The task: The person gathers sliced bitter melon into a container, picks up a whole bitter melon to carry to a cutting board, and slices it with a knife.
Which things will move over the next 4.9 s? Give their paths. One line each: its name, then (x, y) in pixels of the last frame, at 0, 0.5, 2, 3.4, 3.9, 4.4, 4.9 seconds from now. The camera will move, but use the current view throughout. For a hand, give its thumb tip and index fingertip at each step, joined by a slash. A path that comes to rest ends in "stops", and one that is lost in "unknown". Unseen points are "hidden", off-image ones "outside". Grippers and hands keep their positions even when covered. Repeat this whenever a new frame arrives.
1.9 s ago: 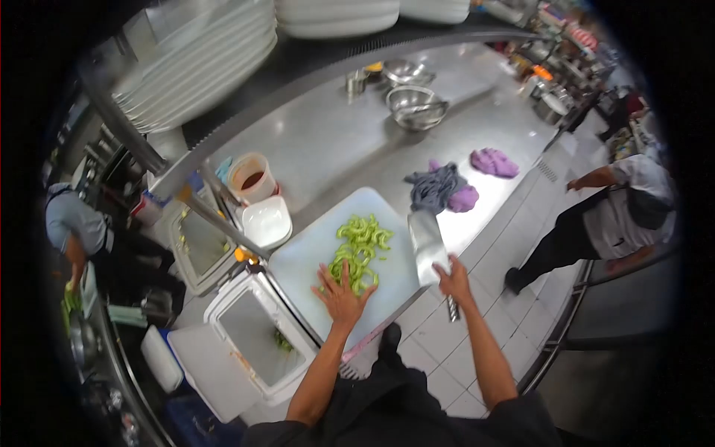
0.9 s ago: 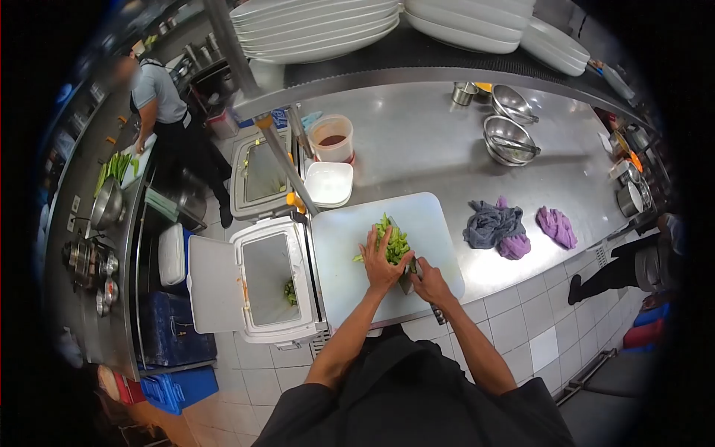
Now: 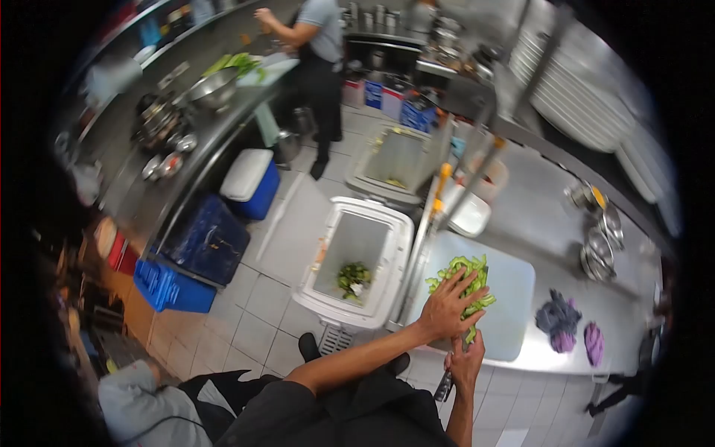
steel cleaver: (465, 324) (237, 282) hidden (206, 79) (208, 78) (218, 78) (224, 74)
pile of bitter melon slices: (461, 286) (251, 239) (203, 95) (214, 100) stops
left hand: (479, 312)/(486, 288) (235, 245)/(228, 224) (205, 70)/(207, 68) (197, 72)/(204, 70) (199, 74)/(202, 78) (198, 79)/(198, 80) (221, 68)/(216, 67)
right hand: (454, 332)/(458, 332) (236, 274)/(244, 268) (200, 73)/(202, 73) (203, 82)/(210, 79) (208, 81)/(213, 78) (216, 80)/(223, 79) (223, 75)/(228, 76)

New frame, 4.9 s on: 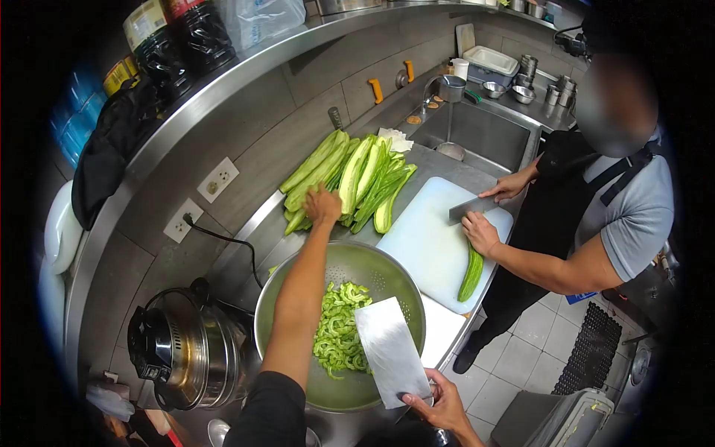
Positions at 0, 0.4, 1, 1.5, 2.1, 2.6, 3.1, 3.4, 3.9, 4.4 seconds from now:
steel cleaver: (393, 355) (401, 347) (402, 350) (399, 401) outside hidden hidden hidden hidden hidden
long bitter melon half: hidden (322, 195) (319, 190) (268, 231) (247, 411) outside hidden hidden hidden hidden
left hand: (338, 195)/(321, 184) (306, 211)/(285, 194) (298, 203)/(292, 206) (231, 238)/(237, 231) (173, 366)/(216, 366) outside unknown
right hand: (404, 397)/(411, 375) (412, 387)/(418, 366) (408, 386)/(418, 367) (401, 439)/(414, 418) outside unknown

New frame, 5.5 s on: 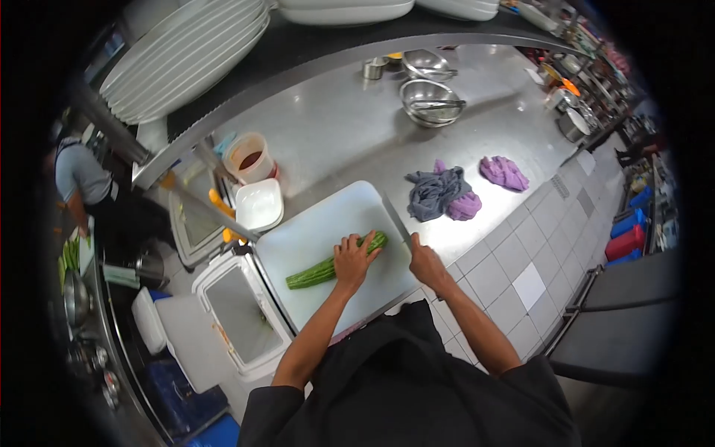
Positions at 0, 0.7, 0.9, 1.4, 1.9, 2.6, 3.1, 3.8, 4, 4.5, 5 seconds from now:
steel cleaver: (399, 223) (395, 229) (399, 235) (402, 239) (402, 239) (396, 240) (395, 239) (399, 242) (393, 242) stops
left hand: (379, 250)/(373, 231) (382, 235)/(382, 230) (380, 236)/(381, 231) (381, 235)/(382, 229) (379, 236)/(381, 230) stops
right hand: (416, 257)/(417, 240) (421, 261)/(418, 251) (426, 272)/(423, 261) (430, 272)/(427, 264) (429, 269)/(427, 259) (420, 268)/(419, 259) (419, 266)/(417, 255) (426, 273)/(422, 258) (419, 271)/(415, 256) stops

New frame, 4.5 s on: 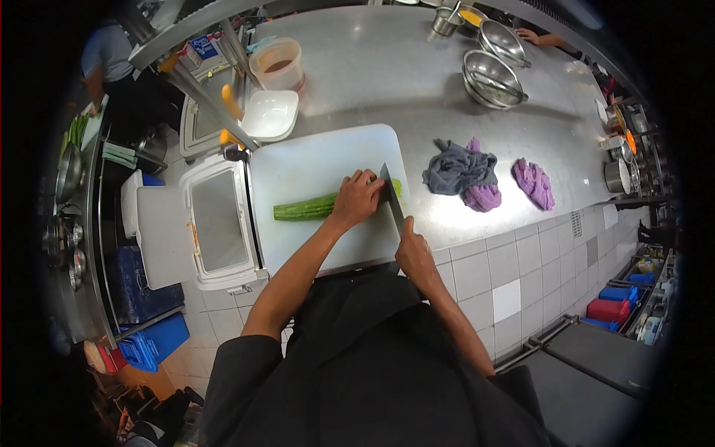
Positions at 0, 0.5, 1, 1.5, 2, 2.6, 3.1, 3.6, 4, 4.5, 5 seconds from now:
steel cleaver: (393, 201) (393, 199) (392, 198) (391, 199) (485, 253) (639, 367) (619, 348) (394, 205) (389, 214) (393, 202) (396, 205)
left hand: (378, 188)/(382, 182) (377, 189)/(380, 183) (375, 189)/(378, 183) (375, 195)/(382, 186) (375, 194)/(392, 183) (374, 194)/(394, 183) (375, 195)/(396, 183) (377, 194)/(397, 181) (376, 195)/(376, 185) stops
right hand: (408, 240)/(410, 227) (407, 241)/(409, 228) (407, 238)/(408, 225) (404, 240)/(407, 226) (518, 384)/(485, 344) (632, 430)/outside (629, 379)/(573, 391) (390, 252)/(404, 232) (399, 248)/(407, 222) (408, 246)/(410, 229) (409, 255)/(412, 235)

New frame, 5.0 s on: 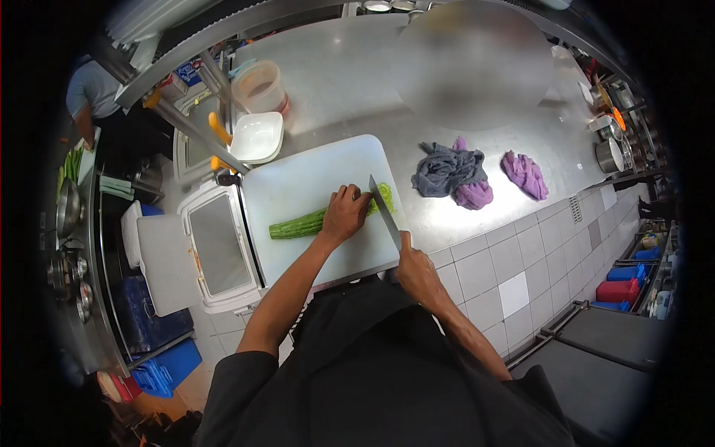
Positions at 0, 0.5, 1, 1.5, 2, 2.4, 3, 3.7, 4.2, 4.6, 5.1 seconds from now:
steel cleaver: (385, 212) (383, 211) (378, 209) (376, 209) (374, 207) (374, 209) (377, 210) (379, 212) (374, 204) stops
left hand: (365, 204)/(367, 198) (364, 204)/(368, 198) (364, 206)/(366, 199) (362, 203)/(365, 195) (359, 202)/(364, 195) (359, 206)/(362, 200) (349, 218)/(341, 211) (362, 204)/(360, 200) (357, 205)/(362, 197) stops
right hand: (404, 260)/(404, 240) (400, 253)/(401, 237) (398, 253)/(399, 239) (396, 250)/(397, 236) (394, 249)/(394, 230) (394, 248)/(393, 233) (394, 253)/(395, 234) (396, 252)/(397, 234) (394, 249)/(395, 233) (393, 251)/(394, 235) (390, 246)/(390, 231)

